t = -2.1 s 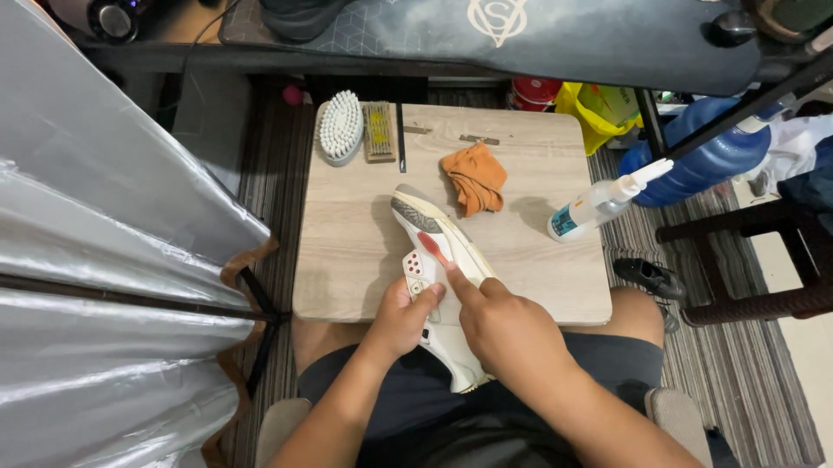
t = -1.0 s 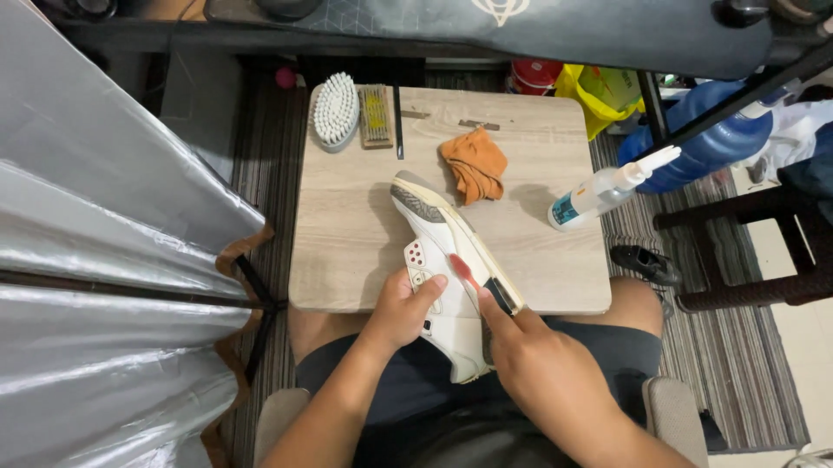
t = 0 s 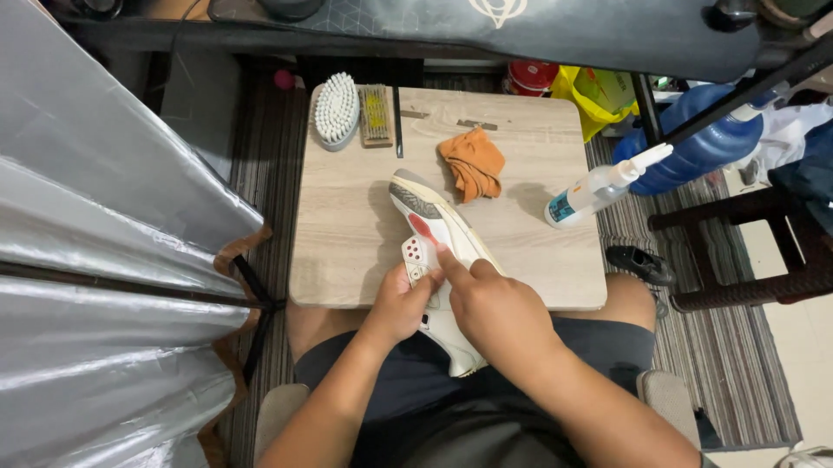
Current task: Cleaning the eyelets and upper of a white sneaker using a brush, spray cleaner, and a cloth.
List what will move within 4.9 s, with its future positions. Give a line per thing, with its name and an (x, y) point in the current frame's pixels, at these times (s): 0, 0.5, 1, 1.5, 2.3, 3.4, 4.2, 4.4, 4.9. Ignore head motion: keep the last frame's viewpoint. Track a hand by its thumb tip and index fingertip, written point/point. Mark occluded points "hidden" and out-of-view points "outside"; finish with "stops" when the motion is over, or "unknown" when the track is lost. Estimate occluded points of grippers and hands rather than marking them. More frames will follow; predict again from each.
red toothbrush: (439, 246) (468, 280) (534, 287) (544, 234) stops
spray bottle with blue label: (596, 190) (596, 190) (596, 190) (596, 190) (596, 190) (532, 359) (548, 384) (545, 383) (629, 212)
left hand: (443, 268)/(445, 278) (440, 270)/(449, 269) (434, 271)/(441, 273) (430, 264)/(425, 278) stops
right hand: (458, 289)/(446, 254) (494, 329)/(473, 279) (553, 333)/(536, 286) (545, 255)/(549, 232) (589, 187)/(690, 159) (484, 309)/(478, 302) (497, 331)/(490, 321) (494, 331)/(491, 326) (624, 183)/(660, 146)

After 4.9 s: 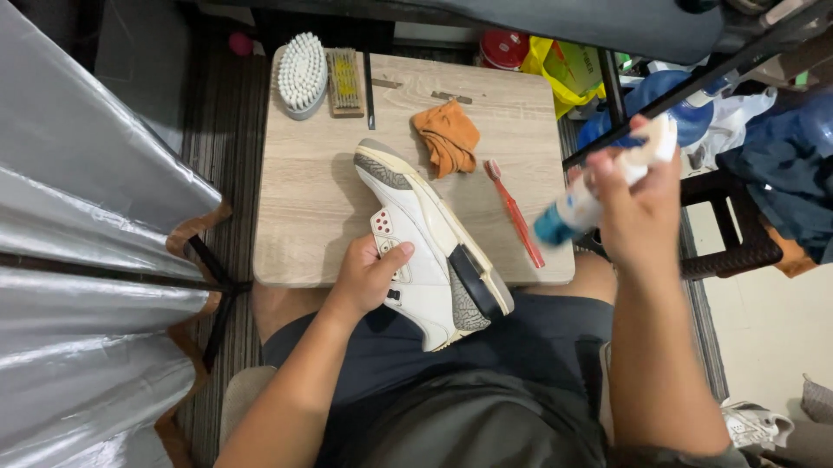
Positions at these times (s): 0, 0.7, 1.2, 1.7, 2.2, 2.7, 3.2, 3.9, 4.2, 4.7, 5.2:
red toothbrush: (515, 216) (515, 216) (527, 229) (479, 249) (446, 245) (468, 277) (460, 268) (447, 255) (450, 261) (458, 267) (452, 264)
spray bottle with blue label: (601, 189) (574, 161) stops
left hand: (407, 245)/(400, 264) (408, 248)/(398, 267) (410, 247)/(404, 265) (411, 247)/(400, 266) (410, 246)/(404, 263) (409, 245)/(410, 258) (409, 246)/(415, 251) (407, 245)/(411, 257) (407, 244)/(417, 247) (410, 246)/(413, 257) (408, 245)/(415, 256)
right hand: (599, 159)/(633, 123) (525, 223)/(551, 199) (527, 245)/(527, 214) (492, 278)/(486, 243) (461, 271)/(451, 240) (491, 316)/(474, 274) (484, 313)/(467, 270) (477, 299)/(454, 257) (477, 303)/(455, 260) (485, 313)/(463, 268) (475, 311)/(456, 265)

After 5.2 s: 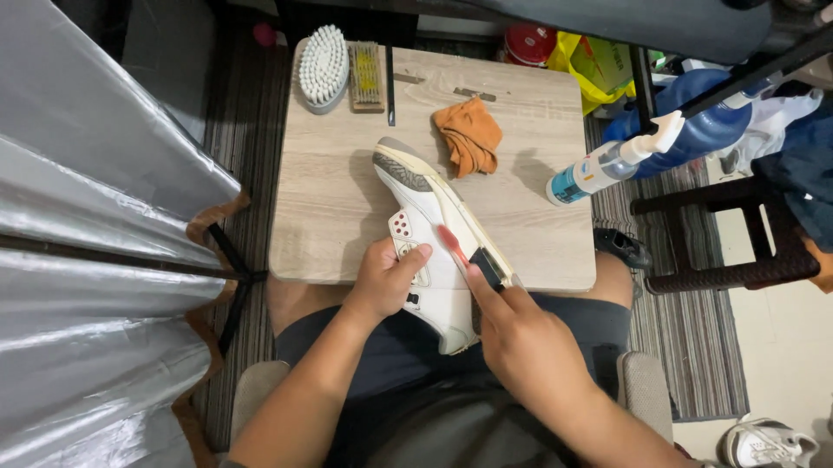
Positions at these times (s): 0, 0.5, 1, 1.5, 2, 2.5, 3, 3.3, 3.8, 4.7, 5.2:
red toothbrush: (470, 268) (463, 265) (498, 321) (470, 274) (484, 311) (485, 299) (471, 274) (482, 291) (470, 278) (471, 278) (478, 286)
left hand: (425, 247)/(431, 257) (424, 245)/(431, 253) (424, 248)/(419, 265) (423, 247)/(430, 254) (423, 247)/(412, 267) (423, 247)/(427, 257) (423, 244)/(429, 252) (424, 247)/(426, 257) (424, 246)/(433, 248) (424, 247)/(432, 252) (425, 246)/(431, 254)
right hand: (491, 317)/(473, 269) (480, 314)/(467, 267) (517, 370)/(503, 322) (485, 325)/(475, 274) (503, 361)/(490, 313) (506, 352)/(490, 304) (485, 326)/(477, 278) (500, 347)/(487, 295) (486, 325)/(474, 279) (479, 330)/(473, 282) (486, 335)/(481, 290)

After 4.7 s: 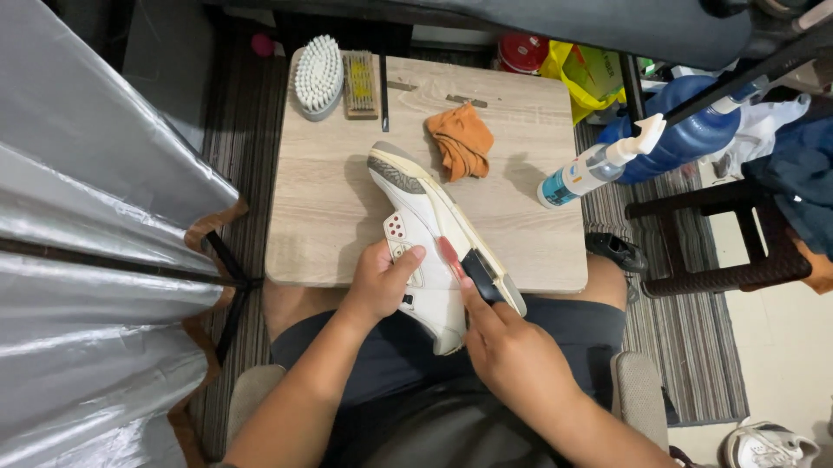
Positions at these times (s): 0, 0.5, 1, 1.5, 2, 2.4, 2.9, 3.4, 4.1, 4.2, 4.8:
red toothbrush: (465, 278) (472, 286) (491, 313) (460, 269) (468, 281) (476, 294) (448, 246) (470, 276) (475, 267) (466, 256) (467, 258)
right hand: (473, 330)/(467, 282) (481, 335)/(476, 290) (505, 365)/(495, 315) (470, 320)/(463, 271) (478, 332)/(469, 284) (488, 346)/(478, 298) (463, 293)/(450, 244) (489, 327)/(474, 277) (494, 320)/(480, 270) (486, 306)/(471, 259) (490, 305)/(471, 260)

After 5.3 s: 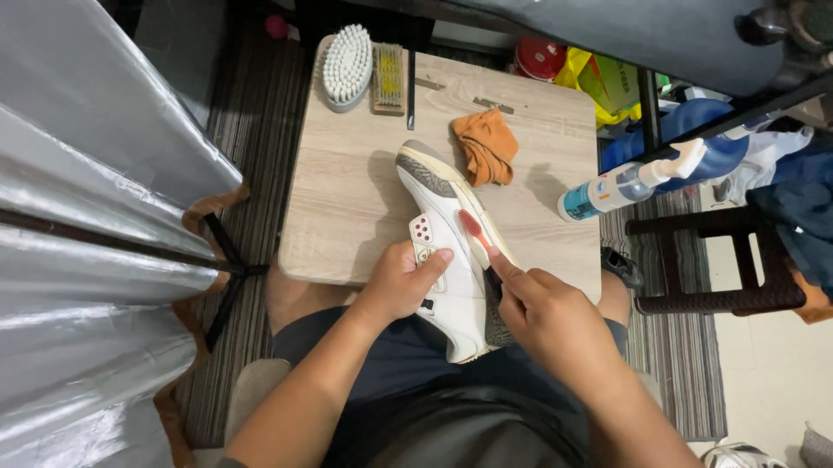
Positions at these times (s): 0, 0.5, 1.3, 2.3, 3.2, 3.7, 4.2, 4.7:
white sneaker with grey trim: (457, 252) (457, 252) (456, 250) (457, 250) (457, 251) (457, 251) (459, 256) (422, 250)
red toothbrush: (492, 251) (491, 247) (495, 253) (529, 261) (501, 287) (507, 317) (549, 257) hidden
left hand: (447, 252)/(441, 270) (451, 249)/(438, 273) (454, 249)/(438, 275) (447, 252)/(431, 274) (447, 252)/(437, 274) (446, 251)/(439, 271) (445, 251)/(433, 270) (414, 241)/(402, 260)
right hand: (509, 298)/(494, 249) (503, 285)/(492, 262) (507, 286)/(496, 262) (540, 290)/(527, 256) (516, 325)/(502, 284) (524, 351)/(506, 315) (548, 278)/(548, 250) (478, 189)/(498, 154)

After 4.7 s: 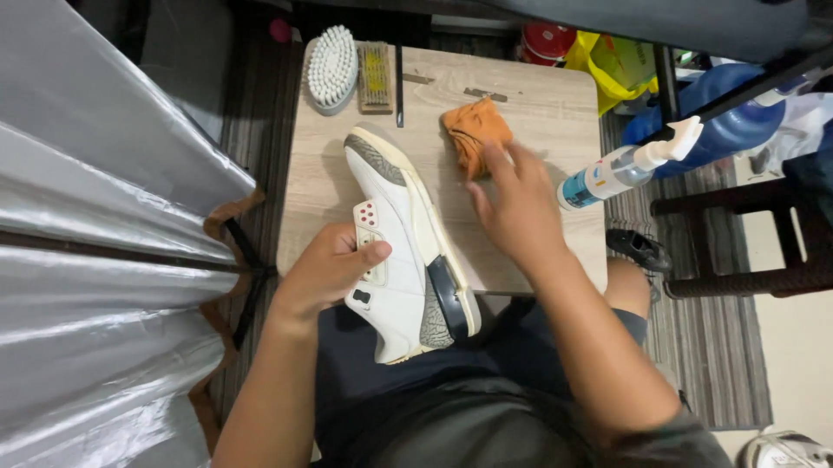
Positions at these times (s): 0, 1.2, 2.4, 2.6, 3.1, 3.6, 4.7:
orange cloth: (478, 135) (406, 225) (391, 189) (398, 201) (484, 200) (420, 218) (463, 201)
left hand: (398, 241)/(388, 260) (378, 217)/(399, 259) (374, 212)/(393, 250) (383, 217)/(397, 253) (391, 226)/(388, 264) (390, 224)/(390, 261) (393, 216)/(392, 255)
right hand: (471, 183)/(487, 146) (415, 275)/(402, 240) (421, 244)/(382, 195) (437, 246)/(391, 211) (478, 224)/(493, 193) (444, 243)/(423, 219) (469, 216)/(477, 166)

